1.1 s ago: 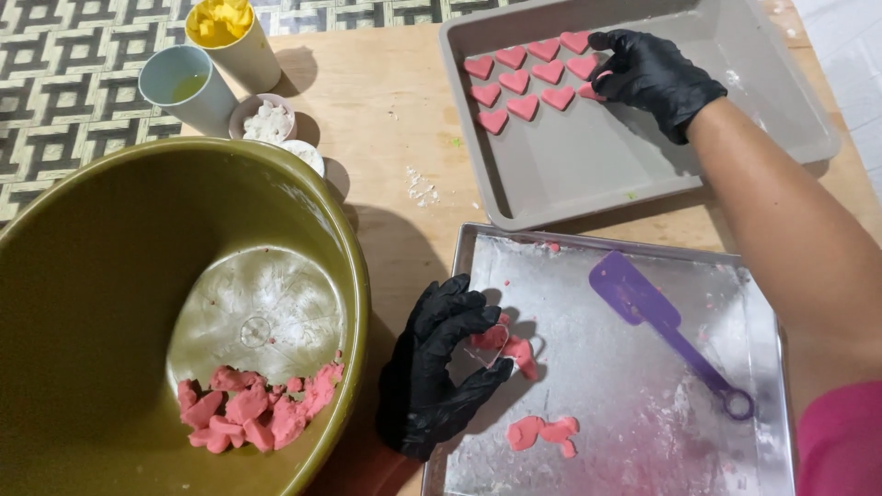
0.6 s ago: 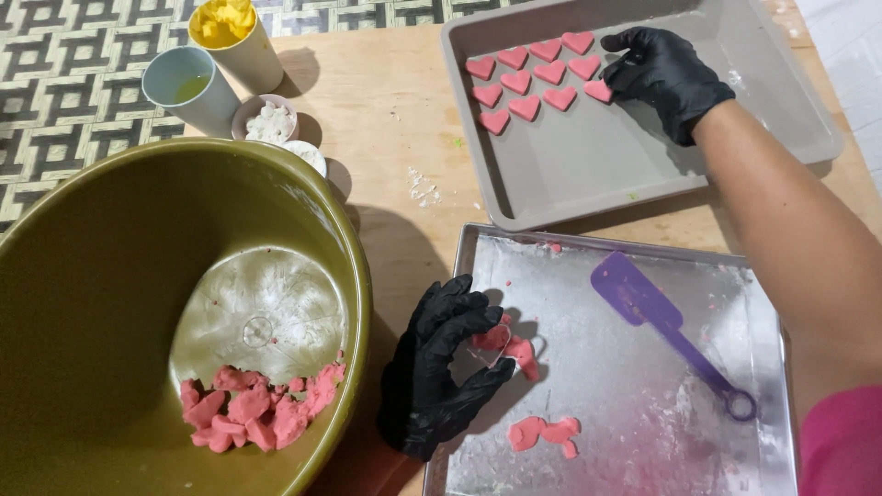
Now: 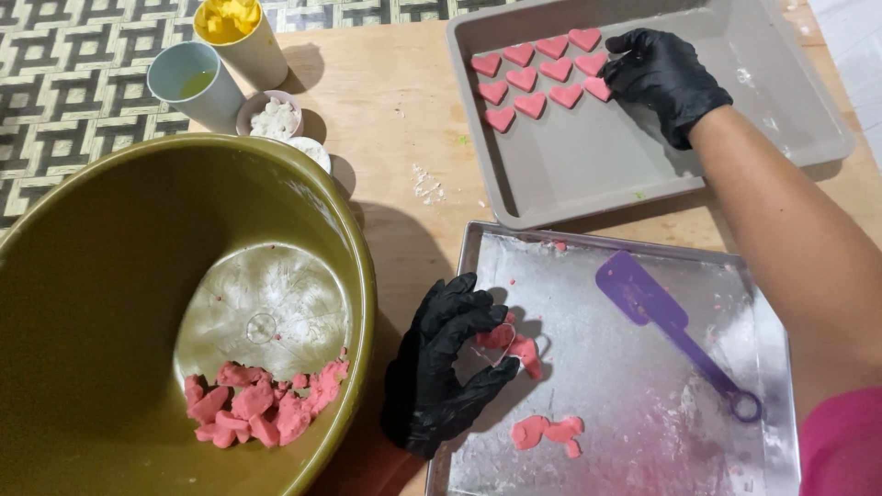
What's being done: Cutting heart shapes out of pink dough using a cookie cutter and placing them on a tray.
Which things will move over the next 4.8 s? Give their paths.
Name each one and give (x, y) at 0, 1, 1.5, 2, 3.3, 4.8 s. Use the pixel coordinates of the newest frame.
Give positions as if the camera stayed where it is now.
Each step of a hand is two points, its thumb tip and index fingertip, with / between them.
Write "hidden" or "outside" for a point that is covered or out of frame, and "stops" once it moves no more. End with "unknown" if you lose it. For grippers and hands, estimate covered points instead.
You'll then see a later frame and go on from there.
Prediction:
metal heart cookie cutter: (493, 343) (495, 338) (479, 320) (480, 333) (477, 333) (482, 341)
left hand: (515, 359)/(498, 318) (516, 351)/(501, 307) (525, 341)/(488, 304) (508, 341)/(488, 297) (495, 342)/(477, 300) (508, 348)/(489, 305)
right hand: (604, 81)/(609, 51) (630, 105)/(614, 53) unknown

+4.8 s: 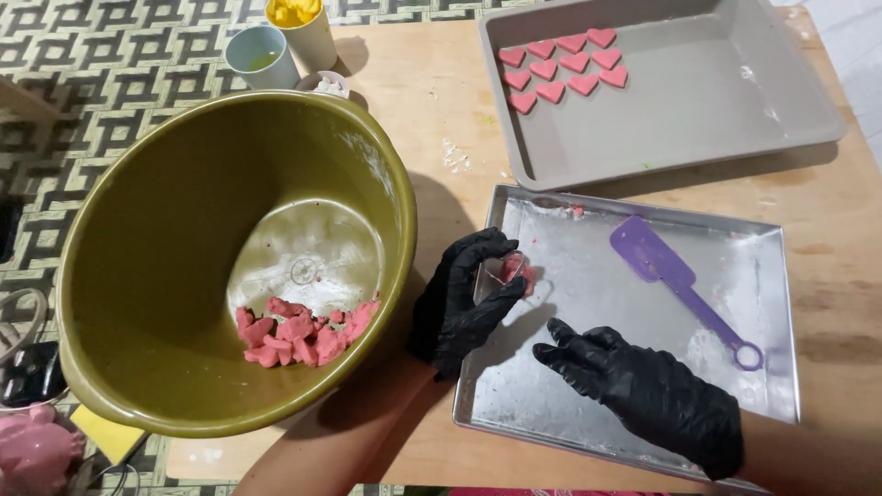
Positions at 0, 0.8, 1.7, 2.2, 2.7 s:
right hand: (612, 381)/(540, 354) (618, 380)/(544, 346) (578, 397)/(552, 381) (569, 410)/(535, 375) (575, 407)/(544, 372)

